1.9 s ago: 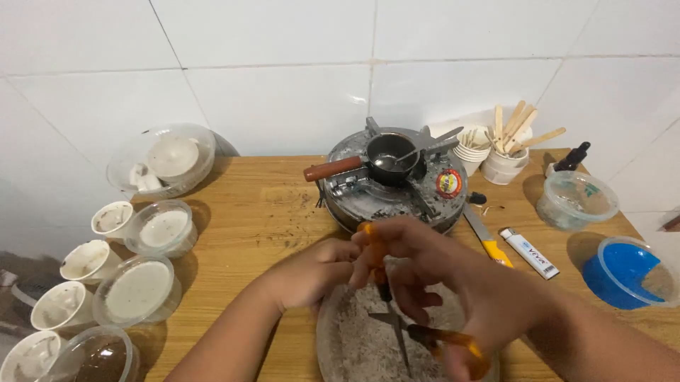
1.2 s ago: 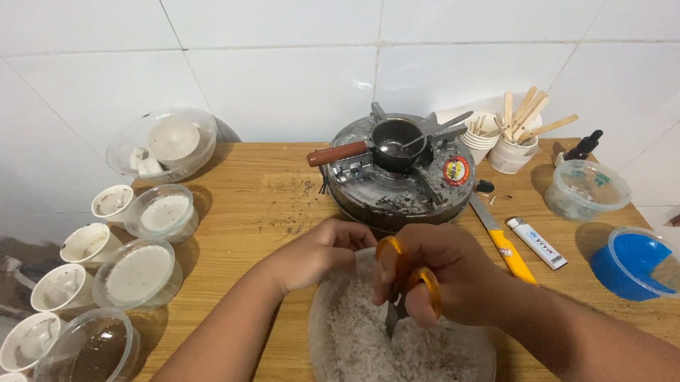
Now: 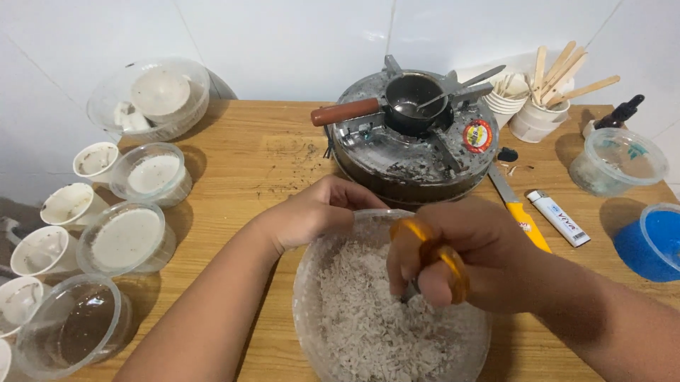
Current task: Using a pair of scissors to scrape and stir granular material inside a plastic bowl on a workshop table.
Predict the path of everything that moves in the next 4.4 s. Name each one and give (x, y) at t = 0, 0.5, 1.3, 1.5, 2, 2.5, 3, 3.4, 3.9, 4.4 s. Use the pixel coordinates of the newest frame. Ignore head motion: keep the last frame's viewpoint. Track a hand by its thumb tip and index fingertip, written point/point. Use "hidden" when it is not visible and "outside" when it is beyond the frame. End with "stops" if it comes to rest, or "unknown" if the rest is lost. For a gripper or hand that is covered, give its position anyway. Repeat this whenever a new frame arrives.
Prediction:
orange-handled scissors: (422, 271) (415, 273) (408, 302) (411, 296) (397, 308) (398, 306) (410, 290) (410, 273) (417, 271) (414, 264)
right hand: (434, 291)/(416, 276) (409, 304)/(402, 287) (404, 326)/(399, 307) (397, 295)/(386, 315) (408, 344)/(390, 290) (476, 356)/(394, 259) (480, 322)/(411, 243) (409, 278)/(397, 275) (409, 281)/(399, 288) (388, 261)/(398, 275)

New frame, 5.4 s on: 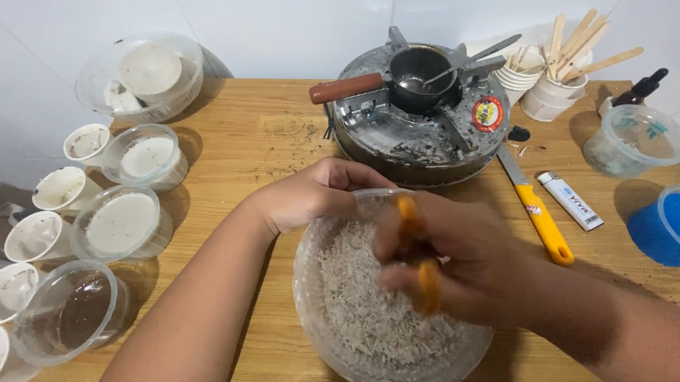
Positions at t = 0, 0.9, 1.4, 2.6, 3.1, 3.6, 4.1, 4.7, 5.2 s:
orange-handled scissors: (416, 257) (423, 252) (420, 264) (435, 266) (407, 269) (418, 268) (440, 286) (421, 260) (425, 275)
clear plastic bowl of white flakes: (393, 286) (393, 286) (393, 285) (393, 286) (393, 287) (393, 286) (410, 295) (398, 286) (418, 296)
left hand: (372, 212)/(400, 197) (373, 209)/(401, 200) (378, 207)/(401, 200) (380, 205)/(403, 200) (366, 210)/(405, 196) (369, 213)/(400, 198) (386, 210)/(412, 204) (375, 208)/(415, 204) (392, 218)/(412, 222)
right hand: (383, 280)/(390, 259) (394, 294)/(395, 212) (427, 306)/(399, 231) (498, 299)/(433, 212) (427, 322)/(395, 235) (409, 278)/(401, 273) (508, 309)/(423, 222) (497, 284)/(424, 208) (405, 295)/(387, 301)

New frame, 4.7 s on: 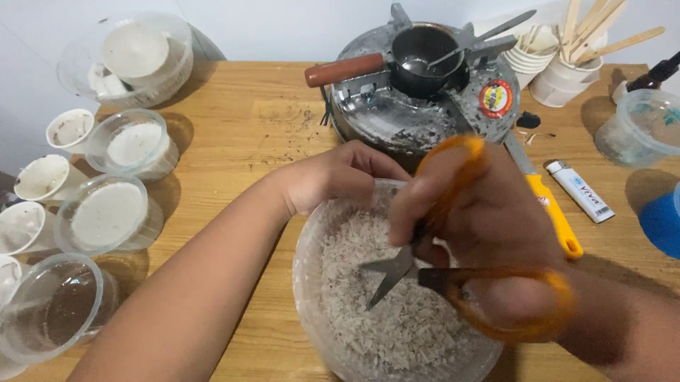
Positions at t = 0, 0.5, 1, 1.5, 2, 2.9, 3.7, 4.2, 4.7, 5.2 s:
orange-handled scissors: (423, 263) (426, 276) (433, 282) (429, 280) (426, 282) (422, 296) (425, 303) (431, 296) (433, 290) (454, 251)
clear plastic bowl of white flakes: (397, 282) (419, 293) (424, 292) (424, 292) (424, 292) (424, 292) (424, 292) (424, 292) (424, 292) (450, 283)
round metal stove with small pot: (421, 102) (421, 102) (421, 102) (427, 98) (346, 83) (294, 82) (298, 74) (294, 83) stops
left hand: (374, 199)/(417, 195) (392, 210)/(412, 215) (326, 167)/(339, 192) (329, 123)/(335, 131) (274, 116)/(292, 116) (228, 127)/(220, 106) (382, 146)/(386, 150) (400, 186)/(410, 136) (388, 170)/(392, 152) (397, 180)/(387, 184)
right hand: (513, 299)/(426, 203) (404, 299)/(385, 302) (414, 310)/(410, 299) (410, 318)/(397, 302) (410, 315)/(399, 305) (398, 329)/(390, 320) (404, 340)/(393, 329) (419, 332)/(419, 318) (419, 322)/(420, 311) (442, 264)/(435, 264)

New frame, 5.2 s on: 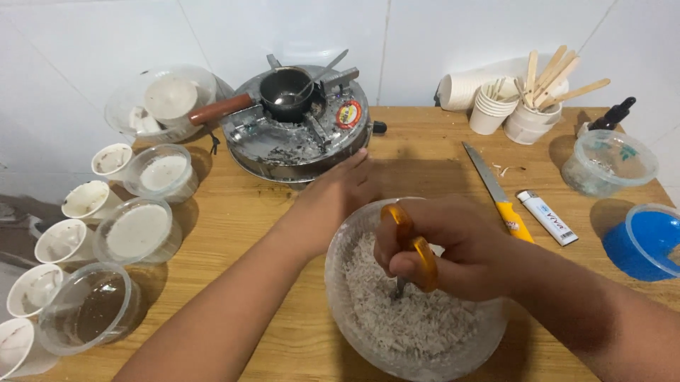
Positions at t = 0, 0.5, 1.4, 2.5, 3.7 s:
orange-handled scissors: (408, 255) (419, 217) (415, 200) (421, 219) (409, 193)
clear plastic bowl of white flakes: (416, 289) (420, 265) (411, 269) (410, 273) (420, 262)
left hand: (381, 205)/(372, 208) (392, 171)/(408, 184) (380, 186)/(419, 178) (391, 198)/(418, 186) (398, 179)/(401, 183)
right hand: (394, 262)/(397, 267) (417, 216)/(406, 227) (397, 194)/(399, 203) (414, 221)/(393, 188) (387, 194)/(380, 191)

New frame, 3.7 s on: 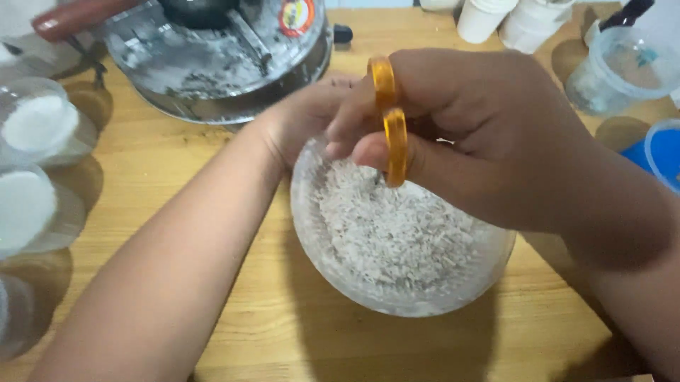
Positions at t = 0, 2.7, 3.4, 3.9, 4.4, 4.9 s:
orange-handled scissors: (389, 133) (362, 112) (356, 119) (398, 165) (399, 156) (414, 131)
clear plastic bowl of white flakes: (402, 214) (409, 208) (406, 212) (395, 225) (384, 197) (390, 203)
left hand: (371, 114)/(376, 118) (376, 98)/(409, 117) (386, 91)/(410, 63) (355, 124)/(370, 119) (353, 143)/(379, 145) (355, 145)/(390, 161)
right hand: (359, 139)/(348, 133) (586, 268)/(587, 284) (327, 78)/(322, 23) (379, 157)/(332, 107) (479, 149)/(388, 127) (467, 75)/(439, 115)

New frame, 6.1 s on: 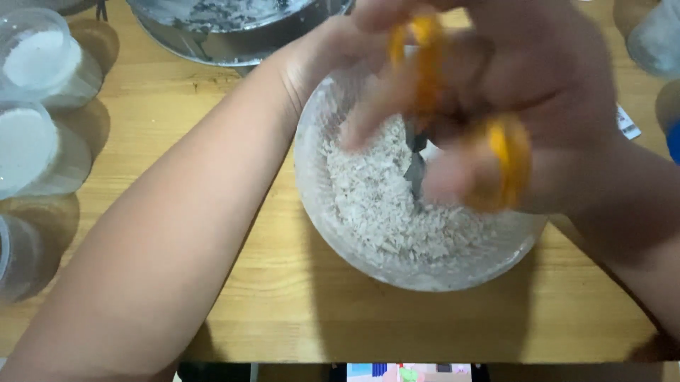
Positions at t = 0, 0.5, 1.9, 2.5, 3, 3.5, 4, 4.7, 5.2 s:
orange-handled scissors: (436, 138) (440, 178) (421, 169) (462, 159) (463, 159) (492, 76) (473, 78) (475, 57) (462, 93)
clear plastic bowl of white flakes: (419, 176) (416, 185) (420, 200) (414, 195) (412, 191) (447, 158) (426, 148) (424, 138) (430, 144)
left hand: (394, 72)/(444, 58) (382, 81)/(441, 70) (383, 82)/(402, 70) (385, 99)/(460, 72) (387, 101)/(460, 74) (397, 80)/(449, 31) (380, 63)/(442, 16) (373, 52)/(439, 34) (378, 64)/(456, 34)
right hand: (445, 191)/outside (416, 202)/(400, 37) (449, 219)/outside unknown

